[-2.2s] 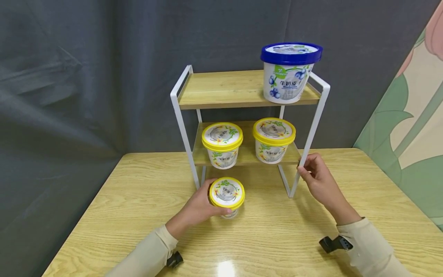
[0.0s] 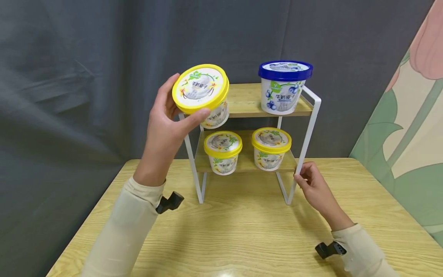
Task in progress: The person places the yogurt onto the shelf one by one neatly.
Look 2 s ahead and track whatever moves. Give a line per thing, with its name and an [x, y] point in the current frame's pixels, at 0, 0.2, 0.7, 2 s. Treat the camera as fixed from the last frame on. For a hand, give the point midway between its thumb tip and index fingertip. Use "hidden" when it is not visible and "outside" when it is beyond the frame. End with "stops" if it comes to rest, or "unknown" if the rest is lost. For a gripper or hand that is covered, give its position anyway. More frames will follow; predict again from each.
white yogurt cup with yellow lid: [203, 95] [211, 94] [218, 90] [224, 88]
left hand: [197, 91] [204, 84] [214, 74] [199, 133]

